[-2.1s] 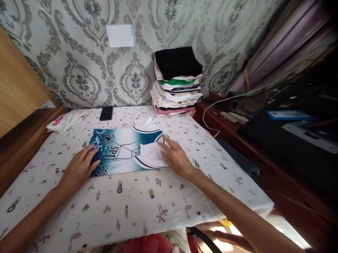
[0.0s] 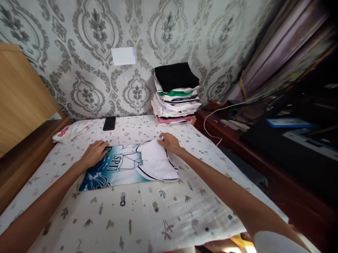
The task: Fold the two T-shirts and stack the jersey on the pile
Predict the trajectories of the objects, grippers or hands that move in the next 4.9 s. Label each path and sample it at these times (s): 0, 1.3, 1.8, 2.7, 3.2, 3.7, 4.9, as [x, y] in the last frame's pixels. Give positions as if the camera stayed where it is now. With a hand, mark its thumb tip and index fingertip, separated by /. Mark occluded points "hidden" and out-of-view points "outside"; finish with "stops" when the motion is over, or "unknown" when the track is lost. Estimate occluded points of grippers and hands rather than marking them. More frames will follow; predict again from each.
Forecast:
blue and white jersey: [129, 162] [129, 162] [129, 162] [131, 161] [142, 160] [143, 160] [142, 157]
left hand: [108, 149]/[109, 147] [98, 153]/[98, 144] [105, 162]/[107, 153] [98, 145]/[95, 143] [139, 143]/[135, 143] [133, 162]/[133, 151] [125, 155]/[118, 155]
right hand: [159, 140]/[160, 138] [139, 154]/[135, 147] [127, 179]/[126, 166] [93, 180]/[90, 177] [134, 176]/[137, 174] [137, 172]/[136, 170] [128, 156]/[127, 149]

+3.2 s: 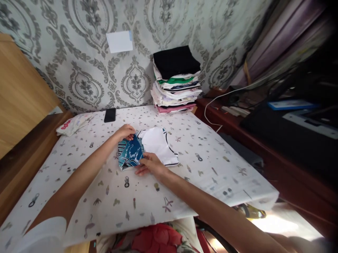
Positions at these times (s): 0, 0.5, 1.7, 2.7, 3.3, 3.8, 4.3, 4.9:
blue and white jersey: [144, 148] [144, 148] [143, 145] [163, 148] [164, 149] [165, 149] [162, 151] [198, 84]
left hand: [140, 132]/[136, 133] [135, 149]/[134, 139] [127, 143]/[120, 144] [158, 135]/[161, 133] [162, 138]/[164, 131] [160, 140]/[160, 131] [154, 157]/[148, 155] [169, 84]/[162, 85]
right hand: [136, 162]/[139, 160] [139, 158]/[139, 156] [130, 144]/[129, 138] [166, 143]/[165, 134] [167, 163]/[164, 167] [173, 154]/[170, 159] [154, 136]/[154, 130] [199, 81]/[204, 82]

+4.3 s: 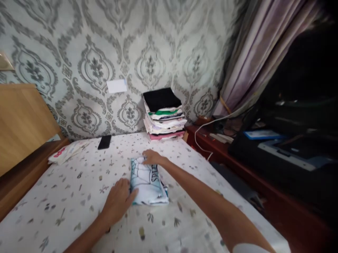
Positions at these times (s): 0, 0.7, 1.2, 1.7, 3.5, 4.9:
blue and white jersey: [147, 181] [163, 129] [164, 97] hidden [161, 96] [161, 96]
white T-shirt with colorful doodle print: [66, 153] [66, 153] [66, 153] [64, 149] [94, 188] [118, 203]
left hand: [138, 189]/[135, 186] [149, 120]/[145, 119] [145, 124]/[146, 121] [73, 154]/[74, 152] [66, 177]/[64, 177] [93, 184]/[98, 175]
right hand: [143, 164]/[143, 158] [176, 117]/[181, 117] [156, 98]/[159, 96] unknown

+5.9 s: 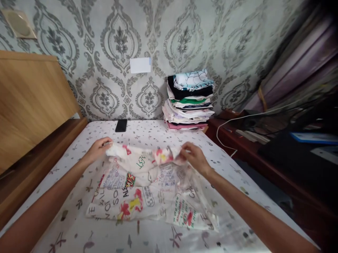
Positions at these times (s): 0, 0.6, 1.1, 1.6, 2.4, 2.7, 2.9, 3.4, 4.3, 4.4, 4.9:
white T-shirt with colorful doodle print: [148, 184] [147, 183] [148, 183] [146, 192] [148, 183] [144, 164] [144, 168] [147, 161] [148, 180] [146, 182] [146, 182]
left hand: [114, 145]/[113, 146] [110, 162]/[110, 160] [105, 200]/[98, 203] unknown
right hand: [178, 149]/[180, 152] [186, 163]/[185, 159] [192, 219]/[190, 206] [195, 212]/[192, 214] [161, 130]/[164, 131] [161, 128]/[161, 124] [164, 134]/[162, 129] [173, 171]/[172, 170] [207, 242]/[190, 229] [205, 243]/[187, 226] [163, 160]/[160, 160]

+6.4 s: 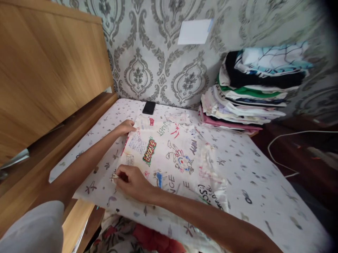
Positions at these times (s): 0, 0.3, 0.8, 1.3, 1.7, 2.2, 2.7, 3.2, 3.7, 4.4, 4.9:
white T-shirt with colorful doodle print: [166, 160] [166, 163] [166, 163] [168, 158] [179, 163] [169, 170] [166, 173] [164, 171] stops
left hand: [135, 130]/[135, 129] [147, 134]/[149, 126] [141, 125]/[138, 119] [147, 117]/[147, 117] [144, 127]/[141, 128] [138, 135]/[139, 136] [131, 138]/[135, 140] [138, 122]/[132, 128] [138, 124]/[136, 123] [135, 143]/[135, 142] [138, 144]/[134, 145]
right hand: [115, 181]/[115, 182] [129, 178]/[126, 180] [188, 127]/[184, 126] [190, 105]/[191, 107] [213, 129]/[215, 129] [206, 175]/[199, 174] [218, 178]/[205, 179] [206, 137]/[208, 144] [210, 139]/[209, 140] [182, 149]/[183, 149] [172, 176]/[167, 174]

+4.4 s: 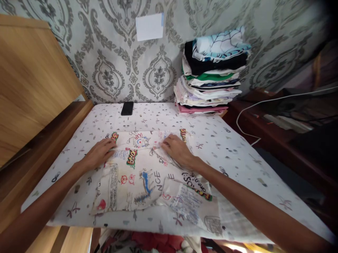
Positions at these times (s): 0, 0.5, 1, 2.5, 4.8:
white T-shirt with colorful doodle print: [148, 169] [148, 169] [148, 169] [147, 171] [149, 156]
left hand: [114, 150]/[116, 148] [116, 150]/[114, 152] [120, 148]/[120, 146] [115, 167]/[115, 167] [114, 158]/[111, 155]
right hand: [162, 144]/[163, 144] [153, 174]/[149, 173] [177, 138]/[175, 133] [194, 207]/[194, 199] [206, 183]/[208, 183]

